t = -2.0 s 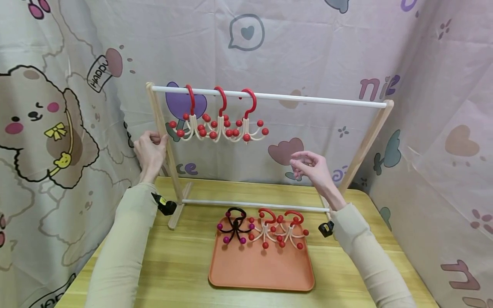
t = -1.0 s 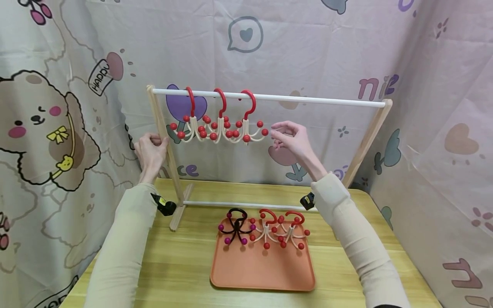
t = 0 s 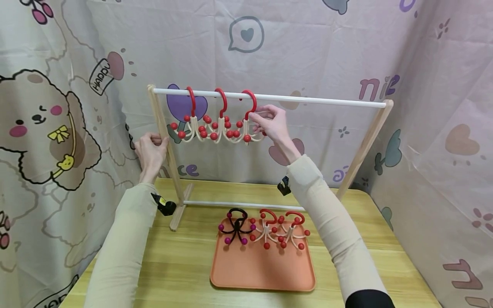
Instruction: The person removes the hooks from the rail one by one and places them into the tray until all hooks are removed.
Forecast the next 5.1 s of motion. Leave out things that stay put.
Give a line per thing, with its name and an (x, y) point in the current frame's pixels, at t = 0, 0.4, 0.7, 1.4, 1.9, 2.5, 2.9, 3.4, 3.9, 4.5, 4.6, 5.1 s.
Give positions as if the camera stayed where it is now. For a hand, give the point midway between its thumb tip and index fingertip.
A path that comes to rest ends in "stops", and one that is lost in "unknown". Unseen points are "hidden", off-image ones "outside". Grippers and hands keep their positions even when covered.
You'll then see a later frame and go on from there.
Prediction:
cream multi-arm hook with red tips: (246, 125) (246, 125) (247, 125) (247, 123) (249, 120) (254, 118) (258, 116) (259, 130) (258, 155) (250, 194) (247, 200) (236, 228)
right hand: (246, 111) (245, 111) (245, 110) (247, 107) (249, 104) (255, 100) (262, 99) (263, 116) (263, 143) (253, 186) (251, 193) (238, 224)

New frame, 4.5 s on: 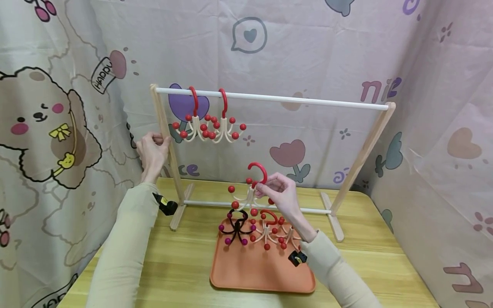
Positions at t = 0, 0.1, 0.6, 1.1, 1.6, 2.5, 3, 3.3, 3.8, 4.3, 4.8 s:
cream multi-arm hook with red tips: (251, 194) (249, 200) (237, 228) (231, 250) (230, 257) stops
right hand: (255, 187) (252, 193) (239, 224) (234, 246) (231, 253) (233, 254) (232, 253) (231, 252) (232, 248) (233, 237) (237, 206)

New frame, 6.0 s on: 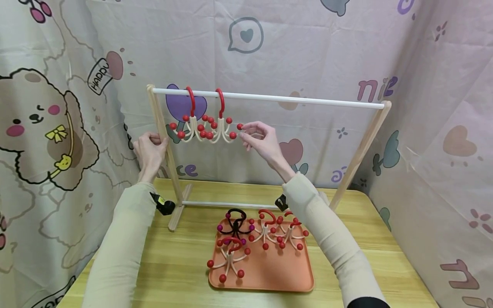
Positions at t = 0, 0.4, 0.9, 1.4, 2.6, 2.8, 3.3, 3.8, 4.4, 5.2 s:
cream multi-arm hook with red tips: (220, 124) (220, 124) (221, 123) (221, 123) (223, 118) (224, 118) (227, 118) (239, 138) (252, 180) (264, 225)
right hand: (236, 132) (228, 119) (217, 109) (216, 108) (220, 104) (222, 104) (229, 106) (244, 129) (259, 172) (272, 220)

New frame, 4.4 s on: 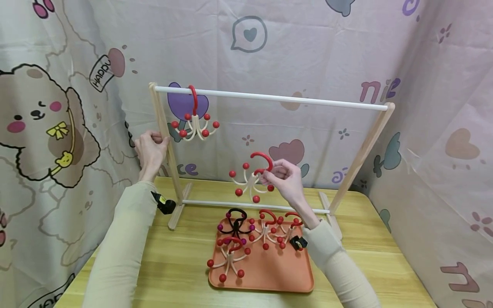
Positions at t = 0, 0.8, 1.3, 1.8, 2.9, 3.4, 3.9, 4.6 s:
cream multi-arm hook with red tips: (253, 180) (265, 225) (266, 245) (265, 255) (260, 262) stops
right hand: (260, 172) (273, 220) (274, 240) (273, 249) (268, 255) stops

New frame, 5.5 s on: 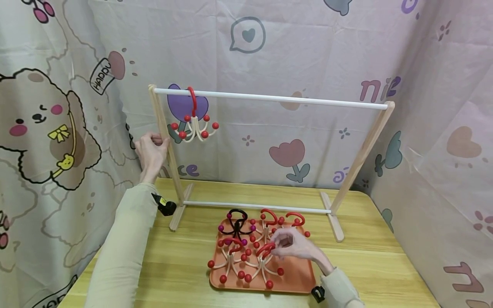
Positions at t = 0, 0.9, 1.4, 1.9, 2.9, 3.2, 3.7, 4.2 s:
right hand: (268, 253) (270, 219) (268, 194) (262, 166) (237, 136) (230, 129) (213, 122) (199, 114)

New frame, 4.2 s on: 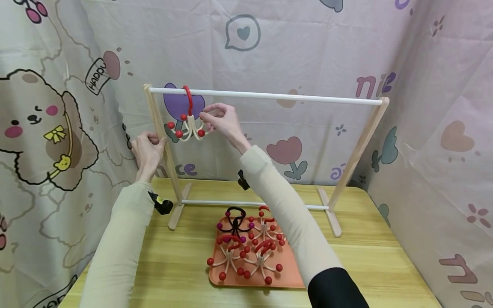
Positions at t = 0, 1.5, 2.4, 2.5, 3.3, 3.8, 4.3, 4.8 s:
cream multi-arm hook with red tips: (190, 121) (186, 114) (231, 148) (240, 155) (282, 206) (293, 231) (296, 247) (295, 251)
right hand: (195, 113) (186, 102) (236, 139) (244, 147) (291, 200) (304, 223) (305, 239) (305, 243)

